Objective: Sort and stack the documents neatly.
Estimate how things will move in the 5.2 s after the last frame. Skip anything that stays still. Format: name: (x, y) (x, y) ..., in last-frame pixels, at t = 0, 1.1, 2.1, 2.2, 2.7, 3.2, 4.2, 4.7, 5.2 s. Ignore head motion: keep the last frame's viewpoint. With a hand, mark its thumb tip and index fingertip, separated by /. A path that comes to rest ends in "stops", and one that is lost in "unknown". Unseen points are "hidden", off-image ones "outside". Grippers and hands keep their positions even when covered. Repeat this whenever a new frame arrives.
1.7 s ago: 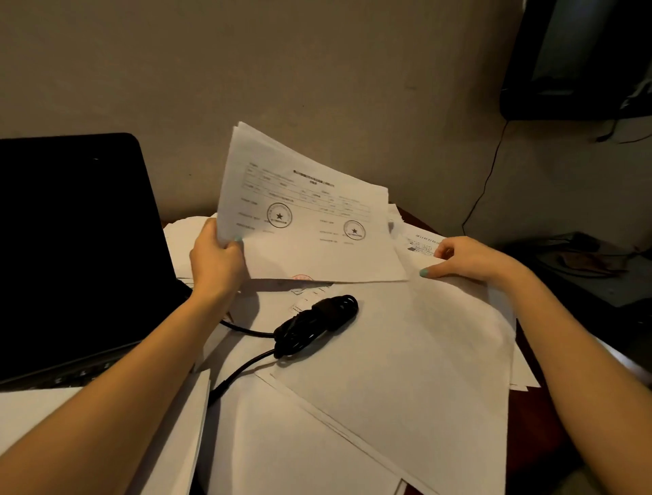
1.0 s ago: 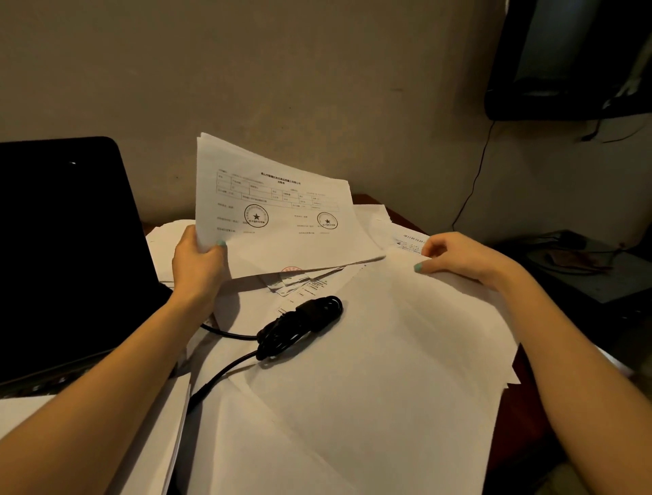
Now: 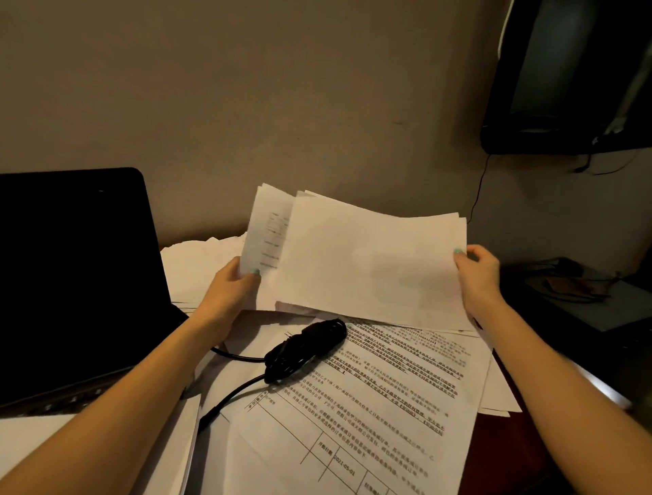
blank-backed paper sheets: (372, 263) (341, 207) (341, 221) (341, 222) (339, 220) (318, 191) (59, 413) (18, 444) (18, 444)
left hand: (260, 273)/(262, 261) (238, 225)/(244, 215) (263, 249)/(260, 240) (267, 258)/(266, 253) (271, 264)/(270, 264) (192, 204)/(199, 216) unknown
right hand: (456, 250)/(451, 253) (431, 206)/(453, 197) (401, 231)/(398, 239) (395, 238)/(392, 253) (390, 252)/(389, 259) (409, 210)/(405, 201) outside/(145, 433) (294, 355)/(309, 342) (383, 326)/(404, 299)

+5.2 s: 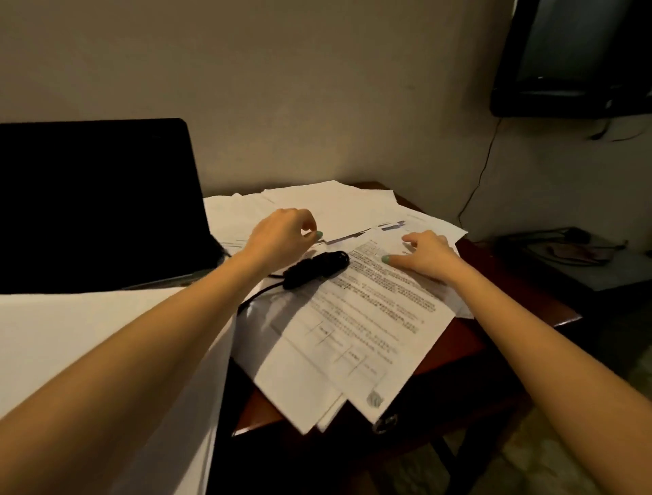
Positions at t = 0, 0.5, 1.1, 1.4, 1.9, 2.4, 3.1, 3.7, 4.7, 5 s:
printed text document with QR code: (362, 311) (365, 302) (381, 257) (384, 221) (344, 125) (317, 101) (256, 181) (185, 56) (61, 232) (39, 369)
lightly printed paper sheet: (331, 206) (329, 203) (341, 170) (330, 183) (293, 188) outside (295, 65) outside hidden hidden
left hand: (319, 228)/(312, 227) (335, 224)/(331, 224) (295, 174)/(298, 175) (306, 150)/(306, 147) (333, 65)/(332, 65) (270, 27)/(277, 28) (221, 94)/(218, 76) outside outside outside
right hand: (380, 256)/(401, 240) (373, 241)/(384, 234) (414, 189)/(415, 194) (410, 156)/(403, 159) (353, 47)/(356, 54) (386, 4)/outside (338, 116)/(345, 113) outside/(316, 14) (229, 214)/(236, 210) (203, 275)/(207, 266)

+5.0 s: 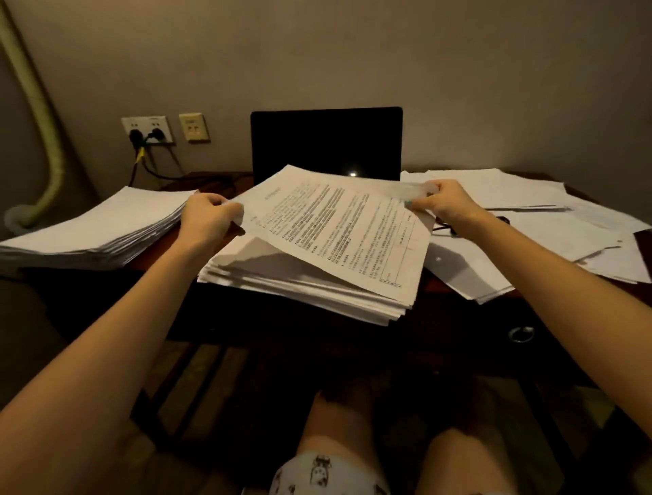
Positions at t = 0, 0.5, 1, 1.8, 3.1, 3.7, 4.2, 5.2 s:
printed text document with QR code: (334, 227) (343, 277) stops
sheets with printed table: (484, 260) (484, 260) (484, 260) (482, 272) (616, 97) (501, 164) (509, 105) (403, 144)
left hand: (243, 218)/(240, 220) (286, 219)/(275, 205) (461, 182)/(451, 181) (474, 196)/(475, 200) outside/(542, 4) (507, 55)/(501, 53) (479, 34)/(481, 20) (375, 127)/(372, 122)
right hand: (408, 203)/(412, 198) (427, 216)/(433, 208) (522, 226)/(555, 223) (562, 246)/(573, 235) outside (590, 54)/(576, 58) (571, 40)/(586, 42) (447, 125)/(451, 119)

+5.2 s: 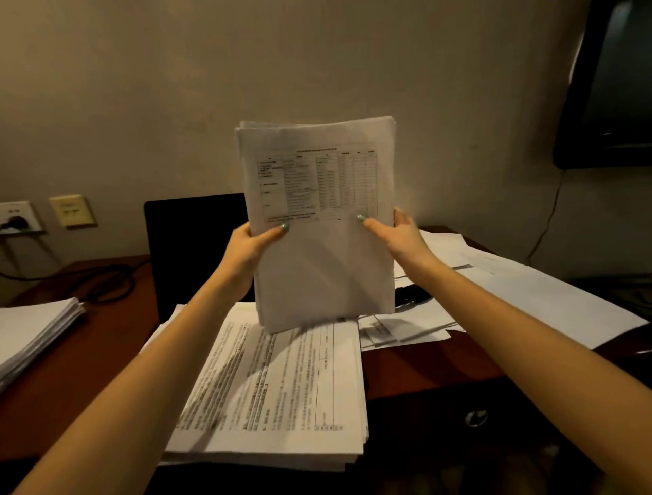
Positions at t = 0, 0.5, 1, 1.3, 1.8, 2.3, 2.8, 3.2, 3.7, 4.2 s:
sheets with printed table: (321, 225) (295, 218) (267, 297) (261, 336) (238, 343) stops
blank white paper sheets: (545, 301) (545, 301) (545, 301) (545, 301) (545, 301) (545, 301) (528, 301) (503, 269) (435, 273) (426, 227)
paper sheets with printed heading: hidden hidden (421, 255) (421, 255) (421, 255) (421, 255) (414, 249) (419, 236) (416, 195) (380, 186)
left hand: (290, 223)/(287, 215) (249, 232)/(246, 225) (138, 301)/(128, 306) (133, 386)/(118, 396) (298, 304)/(292, 288) (415, 262)/(406, 255) (400, 266)/(394, 270) (389, 225)/(387, 232) (383, 180)/(381, 195) (400, 236)/(397, 236)
right hand: (362, 215)/(364, 207) (366, 250)/(363, 252) (320, 284)/(317, 274) (309, 312)/(308, 307) (384, 278)/(385, 276) (557, 298)/(608, 296) (584, 306)/(623, 283) (558, 256)/(560, 251) (447, 229)/(447, 229) (476, 204)/(484, 197)

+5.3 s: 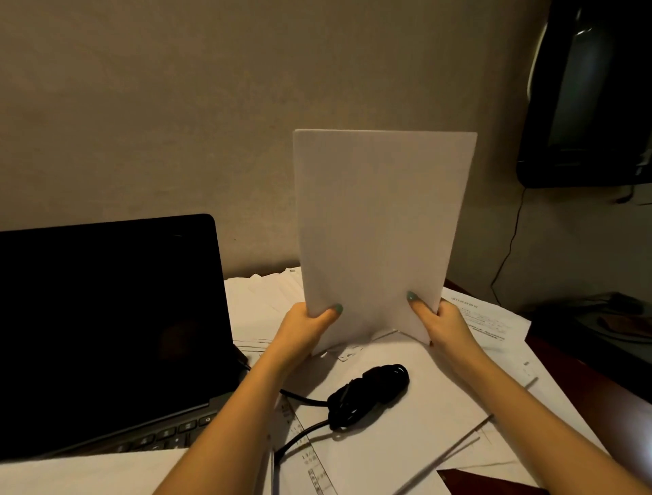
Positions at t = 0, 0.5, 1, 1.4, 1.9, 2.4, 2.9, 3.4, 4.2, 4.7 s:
blank white paper sheets: (379, 230) (367, 224) (398, 254) (368, 322) outside (98, 472) stops
printed text document with QR code: hidden hidden hidden hidden (366, 307) (366, 307) (366, 307) (366, 307) (387, 291) (409, 234)
left hand: (343, 303)/(339, 301) (338, 284)/(341, 287) (324, 237)/(325, 244) (170, 316)/(178, 303) outside outside (299, 360)/(283, 354) (319, 302)/(299, 312) (278, 260)/(280, 268) (274, 201)/(278, 212)
right hand: (410, 293)/(403, 292) (424, 287)/(420, 283) (501, 271)/(502, 264) (501, 283)/(492, 264) (298, 408)/(289, 411) (262, 475)/(276, 409) (439, 345)/(441, 350) (414, 291)/(432, 284) (474, 274)/(469, 283) (488, 271)/(484, 274)

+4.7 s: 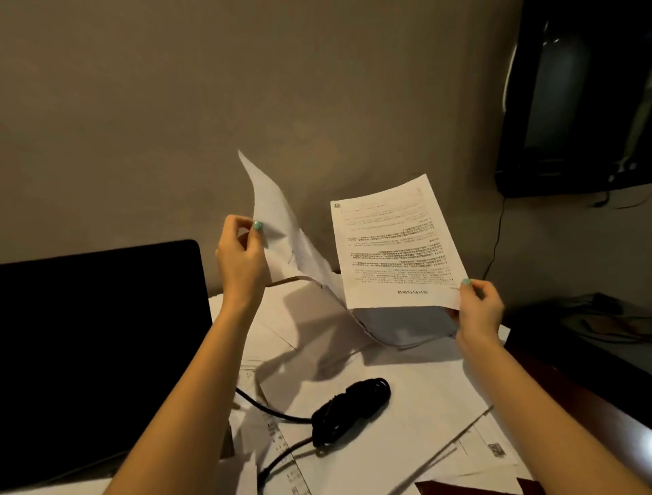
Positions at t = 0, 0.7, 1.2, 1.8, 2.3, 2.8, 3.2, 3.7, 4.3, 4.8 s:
printed text document with QR code: (387, 250) (351, 276) (347, 310) (337, 289) (344, 295) (368, 239) (379, 242) (383, 245) (385, 254) (221, 401)
left hand: (256, 221)/(260, 232) (283, 283)/(289, 287) (317, 322)/(314, 304) (307, 307)/(310, 297) (309, 312)/(307, 300) (328, 278)/(328, 264) (330, 248)/(334, 243) (335, 306)/(340, 300) (291, 304)/(294, 290) (89, 380)/(85, 370)
right hand: (466, 281)/(462, 284) (432, 297)/(427, 297) (399, 323)/(401, 320) (386, 327)/(388, 321) (391, 313)/(396, 305) (414, 272)/(421, 268) (438, 251)/(434, 243) (419, 284)/(418, 284) (501, 177)/(498, 156) (377, 292)/(378, 309)

